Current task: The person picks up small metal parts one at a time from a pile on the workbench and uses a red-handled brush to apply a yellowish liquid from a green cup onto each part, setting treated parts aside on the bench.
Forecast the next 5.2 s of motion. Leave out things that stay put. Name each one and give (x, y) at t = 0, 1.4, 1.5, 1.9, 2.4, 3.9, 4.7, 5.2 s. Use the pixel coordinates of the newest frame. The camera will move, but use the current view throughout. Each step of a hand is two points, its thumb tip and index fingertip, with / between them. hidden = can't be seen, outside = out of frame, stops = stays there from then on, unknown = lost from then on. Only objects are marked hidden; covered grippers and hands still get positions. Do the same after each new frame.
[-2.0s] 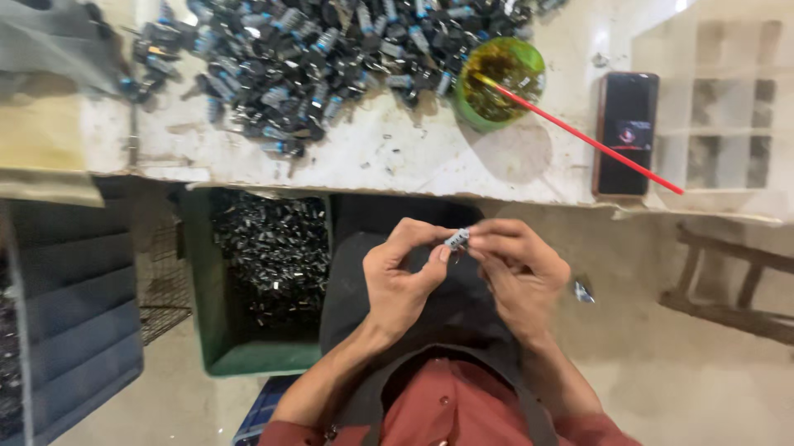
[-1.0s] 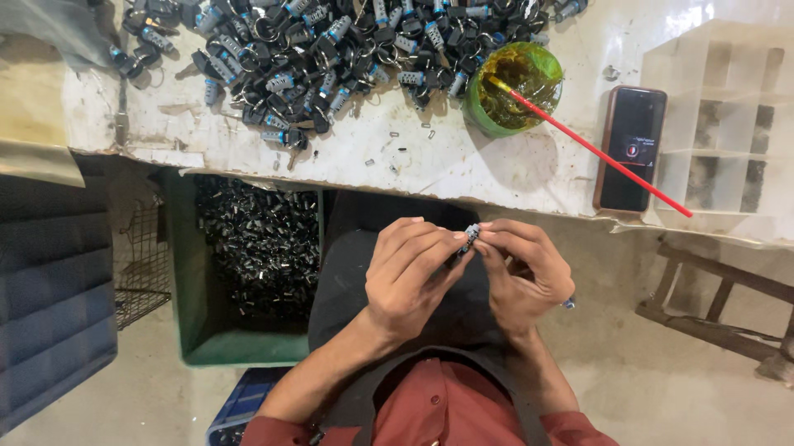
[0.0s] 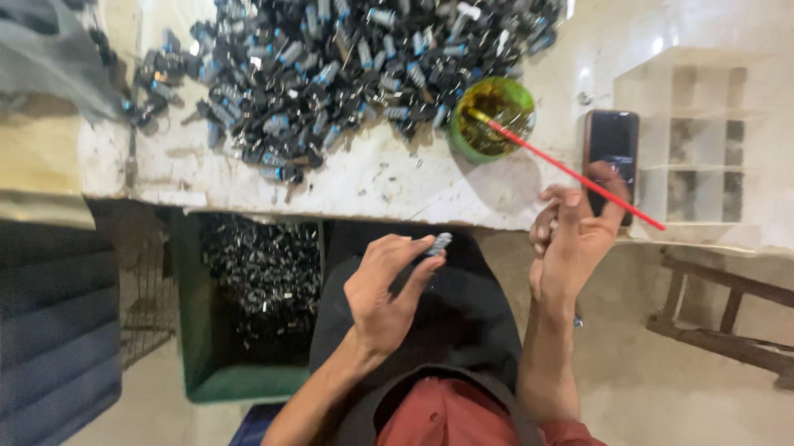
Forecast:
red-handled brush: (568, 171) (568, 171) (568, 171) (568, 171) (568, 171) (568, 171) (544, 226) (611, 172)
grey-blue lock cylinder with key: hidden hidden hidden (349, 141) (372, 233) (453, 257) (427, 217) (319, 216)
left hand: (440, 260)/(426, 238) (334, 233)/(313, 210) (350, 196)/(329, 174) (340, 155)/(331, 141) (363, 235)/(370, 217) (449, 269)/(440, 243) (429, 233)/(416, 207) (322, 223)/(306, 209)
right hand: (565, 194)/(579, 174) (546, 181)/(546, 166) (529, 209)/(522, 203) (436, 270)/(435, 258) (429, 270)/(429, 263) (510, 218)/(514, 215) (607, 232)/(577, 230) (670, 209)/(629, 190)

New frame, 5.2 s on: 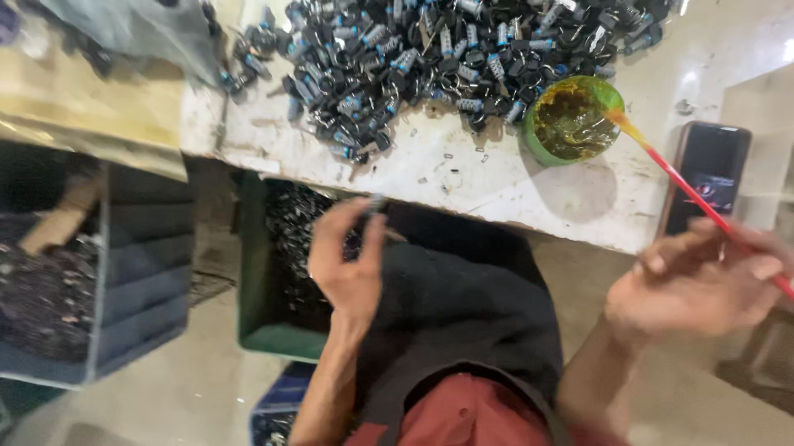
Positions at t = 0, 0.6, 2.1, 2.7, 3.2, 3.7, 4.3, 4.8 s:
red-handled brush: (701, 202) (647, 197) (647, 197) (647, 197) (647, 197) (647, 197) (701, 191) (628, 234)
grey-blue lock cylinder with key: hidden (409, 120) (419, 231) (427, 222) (480, 240) (495, 254) (477, 222) (481, 212)
left hand: (377, 213)/(363, 197) (391, 147)/(382, 137) (424, 244)/(413, 223) (432, 236)/(421, 215) (474, 262)/(467, 242) (485, 270)/(487, 248) (478, 238)/(474, 211) (481, 231)/(473, 204)
right hand: (771, 253)/(720, 224) (500, 268)/(500, 257) (450, 260)/(459, 254) (486, 245)/(491, 231) (503, 244)/(506, 237) (506, 256)/(518, 251) (733, 210)/(698, 196) (707, 256)/(671, 249)

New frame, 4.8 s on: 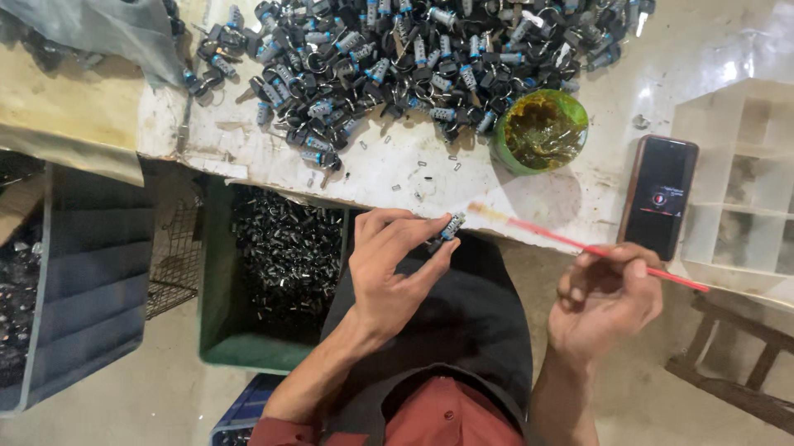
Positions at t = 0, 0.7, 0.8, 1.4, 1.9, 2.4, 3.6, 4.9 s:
red-handled brush: (588, 248) (601, 183) (601, 183) (601, 183) (601, 183) (601, 183) (596, 241) (552, 192)
grey-blue lock cylinder with key: (318, 157) (318, 157) (318, 157) (284, 232) (446, 265) (474, 261) (448, 222) hidden
left hand: (451, 245)/(443, 218) (331, 230)/(314, 202) (320, 207)/(312, 180) (301, 235)/(289, 222) (444, 281)/(437, 252) (466, 277)/(462, 261) (442, 237)/(432, 211) unknown
right hand: (657, 267)/(626, 261) (612, 204)/(608, 195) (592, 230)/(575, 217) (412, 261)/(413, 253) (465, 272)/(469, 262) (483, 270)/(494, 264) (658, 265)/(622, 259) (768, 242)/(774, 217)

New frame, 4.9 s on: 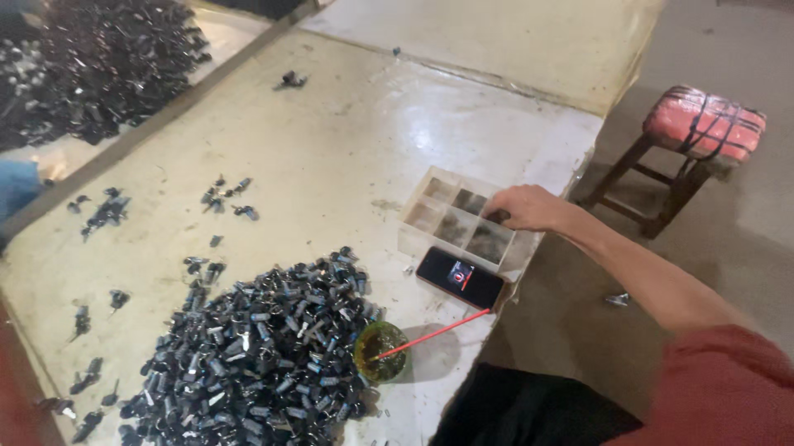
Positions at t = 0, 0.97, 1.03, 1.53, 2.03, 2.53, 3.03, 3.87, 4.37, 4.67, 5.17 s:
right hand: (503, 224)/(488, 216) (515, 303)/(505, 296) (497, 332)/(487, 327) (417, 404)/(408, 400) (414, 395)/(410, 387) (419, 401)/(420, 397) (419, 405)/(411, 402) (439, 413)/(421, 394) (426, 413)/(419, 403) (426, 407)/(420, 401) (449, 437)/(445, 429)

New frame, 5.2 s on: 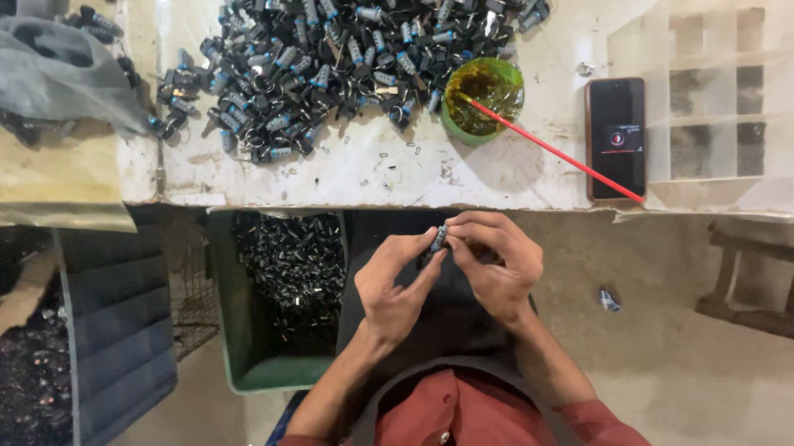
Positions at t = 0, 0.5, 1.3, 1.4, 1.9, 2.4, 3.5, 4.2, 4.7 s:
red-handled brush: (551, 149) (551, 149) (611, 163) (611, 178) (523, 216) (523, 211) (539, 235) (562, 136) (562, 136)
grey-blue lock cylinder with key: (438, 239) (417, 242) (381, 232) (370, 230) hidden hidden (421, 219) hidden hidden
left hand: (440, 252)/(429, 228) (403, 252)/(399, 238) (384, 244)/(375, 223) (373, 238)/(364, 219) (392, 217)/(378, 197) (416, 221)/(412, 204) (425, 234)/(408, 212) (280, 45)/(230, 28) (301, 63)/(260, 37)
right hand: (450, 233)/(457, 226) (443, 251)/(453, 239) (643, 185)/(612, 173) (648, 201)/(612, 192) (549, 227)/(524, 219) (548, 222)/(527, 215) (619, 247)/(590, 241) (533, 207)/(524, 202) (472, 221)/(465, 211)

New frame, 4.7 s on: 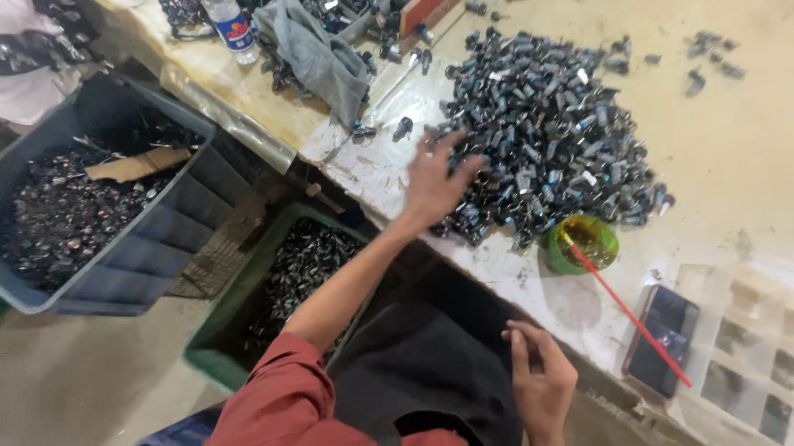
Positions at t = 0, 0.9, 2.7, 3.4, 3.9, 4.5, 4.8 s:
red-handled brush: (627, 310) (627, 310) (627, 310) (583, 348) (561, 341) (623, 310) (623, 310)
grey-blue lock cylinder with key: hidden (450, 264) (499, 311) (471, 286) (470, 286) hidden hidden
left hand: (475, 155)/(456, 128) (442, 257)/(449, 252) (491, 328)/(495, 306) (470, 299)/(470, 274) (470, 298)/(470, 274) (439, 258)/(448, 238) (427, 247)/(446, 229)
right hand: (518, 336)/(516, 325) (537, 303)/(541, 292) unknown

